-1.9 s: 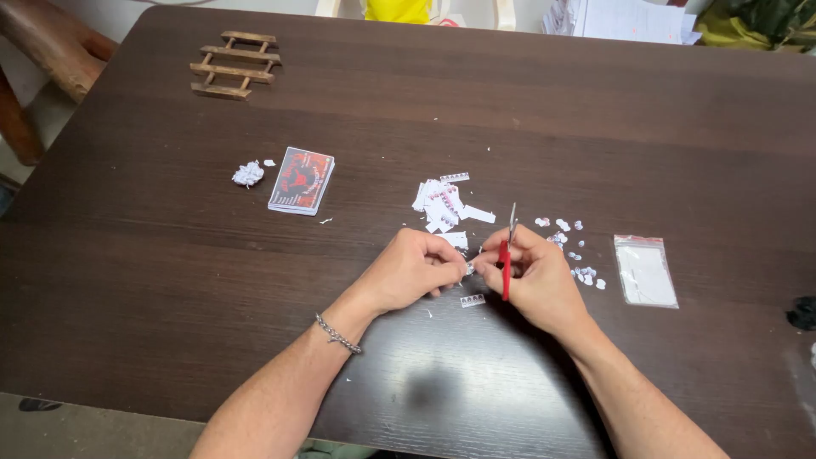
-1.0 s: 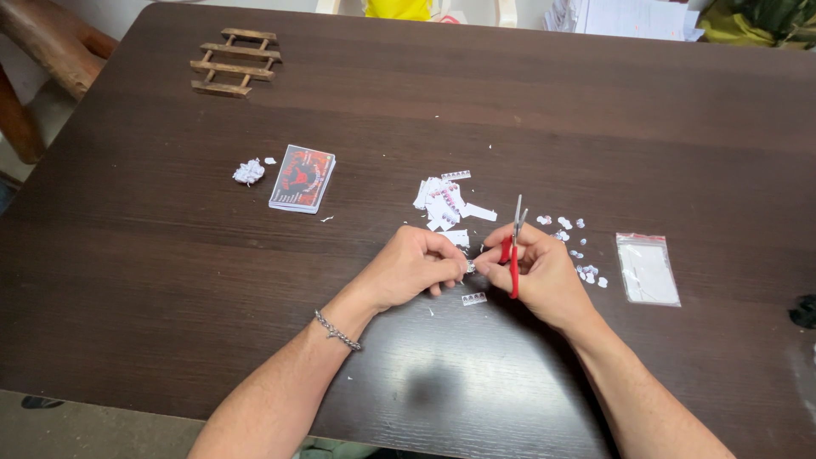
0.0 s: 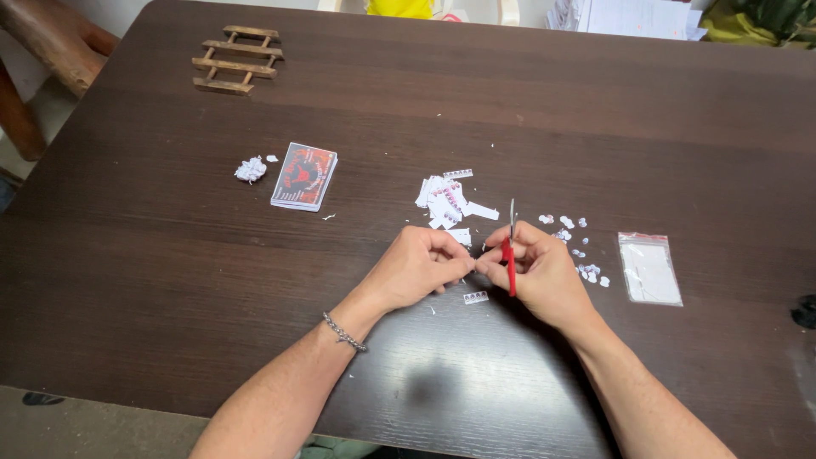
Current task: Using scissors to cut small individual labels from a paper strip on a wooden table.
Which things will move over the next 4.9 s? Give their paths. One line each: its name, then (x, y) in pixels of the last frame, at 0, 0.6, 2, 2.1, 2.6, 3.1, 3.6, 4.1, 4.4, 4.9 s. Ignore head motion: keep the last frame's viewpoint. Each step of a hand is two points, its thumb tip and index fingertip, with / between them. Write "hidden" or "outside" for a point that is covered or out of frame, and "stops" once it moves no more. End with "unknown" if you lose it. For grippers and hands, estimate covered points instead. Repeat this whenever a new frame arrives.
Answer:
red-handled scissors: (510, 246) (522, 235) (480, 266) (478, 265) (533, 229) (515, 239) (506, 248) (489, 346) (469, 369) (586, 207)
small paper label: (474, 265) (477, 253) (468, 233) (468, 234) (478, 248) (474, 241) (473, 242) (528, 260) (559, 271) hidden
left hand: (466, 271)/(469, 267) (468, 266)/(477, 256) (466, 239)/(470, 236) (468, 239)/(472, 235) (472, 256)/(477, 247) (468, 244)/(474, 244) (471, 248)/(474, 246) (465, 252)/(463, 257) (512, 243)/(523, 226) (469, 292)/(479, 289)
right hand: (481, 272)/(484, 244) (486, 261)/(496, 237) (455, 297)/(457, 281) (453, 297)/(456, 280) (491, 240)/(495, 240) (477, 260)/(480, 253) (476, 274)/(473, 264) (491, 394)/(482, 366) (484, 423)/(460, 402) (571, 212)/(542, 214)

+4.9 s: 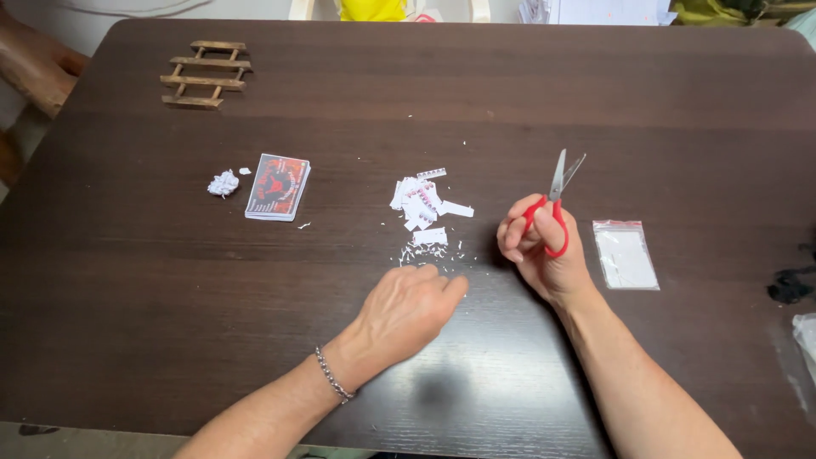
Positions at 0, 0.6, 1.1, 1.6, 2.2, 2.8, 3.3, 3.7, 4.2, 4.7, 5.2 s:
red-handled scissors: (553, 201) (487, 236) (481, 241) (440, 276) (439, 278) (441, 280) (436, 287) stops
short printed label strip: hidden hidden (439, 254) (424, 230) (434, 244) (430, 248) (423, 253) stops
left hand: (445, 294)/(455, 290) (440, 276)/(458, 260) (427, 261)/(431, 258) (410, 236)/(417, 237) (423, 248)/(426, 259) (421, 247)/(428, 251) (418, 258)/(424, 256) (418, 259)/(425, 257) (418, 258)/(423, 259) (411, 253)/(418, 253) (411, 249)/(417, 250)
right hand: (538, 207)/(512, 211) (457, 265)/(457, 250) (445, 273)/(450, 253) (414, 308)/(421, 298) (411, 301)/(427, 309) (411, 307)/(423, 312) (412, 316)/(416, 313) (411, 315)/(416, 315) (408, 314)/(420, 320) (409, 316)/(425, 323) (408, 316)/(426, 324)

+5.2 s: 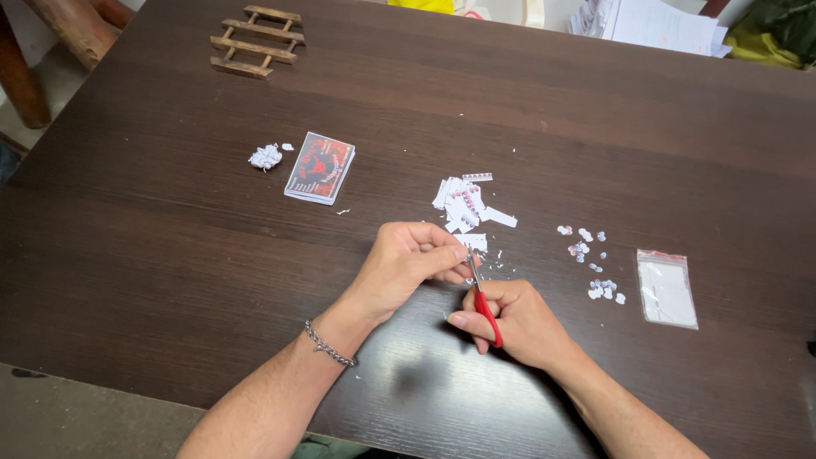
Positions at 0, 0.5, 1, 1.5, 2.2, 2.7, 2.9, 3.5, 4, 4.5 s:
right hand: (448, 319)/(465, 330) (450, 321)/(464, 328) (449, 318)/(465, 329) (450, 314)/(469, 328) (453, 307)/(466, 320) (452, 310)/(467, 324) (453, 310)/(469, 324) (450, 310)/(482, 330) (452, 310)/(483, 332) (455, 308)/(472, 325)

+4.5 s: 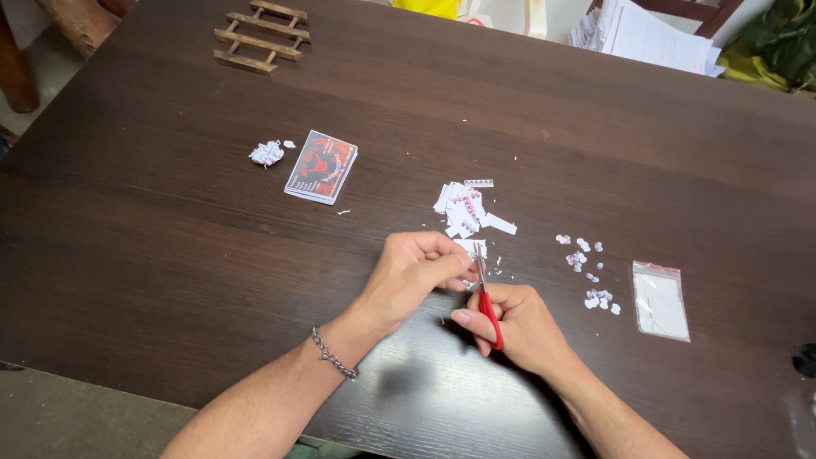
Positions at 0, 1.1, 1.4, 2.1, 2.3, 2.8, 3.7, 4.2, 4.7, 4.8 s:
red-handled scissors: (485, 295) (481, 298) (480, 298) (483, 293) (487, 291) (488, 292) (543, 270) (489, 302) stops
left hand: (470, 259)/(472, 261) (460, 250)/(463, 255) (460, 250)/(464, 255) (473, 252)/(477, 251) (476, 260)/(480, 259) (476, 261)/(479, 261) (471, 257)/(472, 248) (466, 264)/(468, 235) stops
right hand: (454, 313)/(471, 331) (450, 320)/(472, 336) (449, 319)/(471, 335) (450, 318)/(459, 322) (453, 313)/(460, 319) (454, 314)/(463, 318) (513, 285)/(494, 269) (464, 334)/(460, 322) (456, 327)/(455, 320) (455, 326)/(455, 323)

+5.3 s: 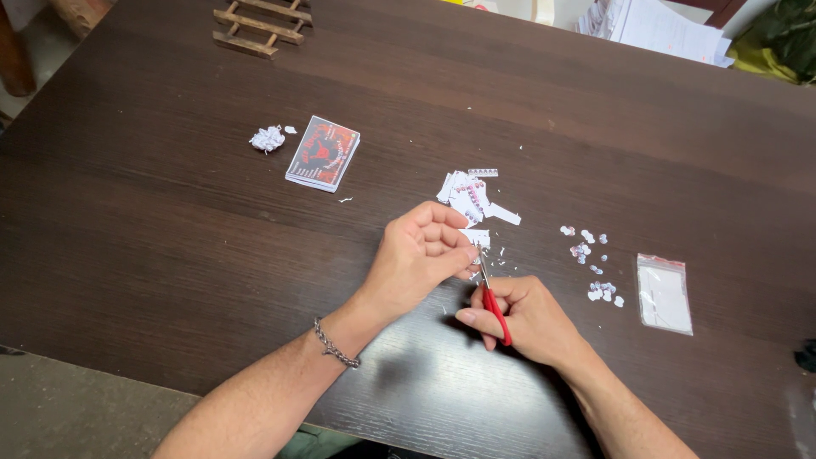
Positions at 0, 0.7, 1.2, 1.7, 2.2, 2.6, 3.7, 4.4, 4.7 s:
red-handled scissors: (488, 292) (490, 290) (511, 274) (487, 291) (488, 292) (487, 290) (492, 289) (488, 356) (491, 363)
short printed label strip: (477, 256) (481, 258) (477, 251) (477, 258) (476, 260) (477, 260) (481, 255) (555, 274) (586, 283)
left hand: (469, 258)/(467, 227) (475, 262)/(472, 231) (471, 249)/(479, 239) (467, 259)/(468, 224) (468, 262)/(463, 228) (469, 261)/(465, 227) (473, 263)/(478, 260) (476, 270)/(478, 271) (573, 277)/(579, 284)
right hand: (459, 317)/(471, 324) (458, 312)/(469, 320) (473, 298)/(481, 302) (461, 327)/(462, 309) (460, 326)/(463, 310) (457, 319)/(464, 316) (460, 315)/(473, 319) (499, 415)/(488, 396) (501, 419)/(505, 405)

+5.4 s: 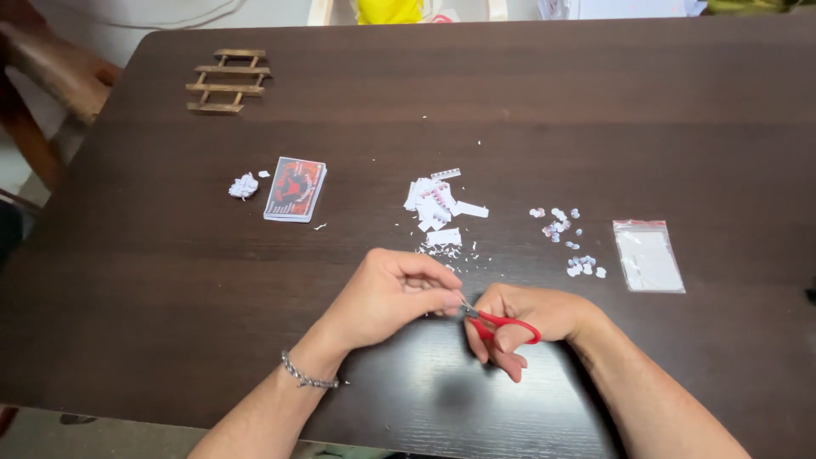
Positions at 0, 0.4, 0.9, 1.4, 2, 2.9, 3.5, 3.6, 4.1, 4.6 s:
red-handled scissors: (482, 319) (533, 238) (532, 234) (507, 234) (500, 245) (458, 277) (458, 278) (457, 278) (453, 291) (454, 299)
small paper label: hidden (446, 272) hidden hidden (456, 273) (448, 244) (443, 244) (444, 244) (430, 259) (426, 271)
left hand: (457, 298)/(459, 292) (402, 263)/(413, 258) (442, 269)/(469, 250) (451, 271)/(473, 261) (448, 276)/(450, 272) (443, 246)/(446, 259) (441, 247)/(443, 262) (441, 250)/(445, 260) (430, 265)/(431, 273) (421, 274)/(423, 280)
right hand: (496, 349)/(487, 361) (546, 242)/(508, 278) (550, 238)/(501, 269) (471, 261)/(473, 250) (465, 275)/(470, 250) (430, 303)/(446, 307) (430, 299)/(455, 312) (429, 299)/(457, 314) (426, 318)/(460, 323) (428, 328)/(463, 330)

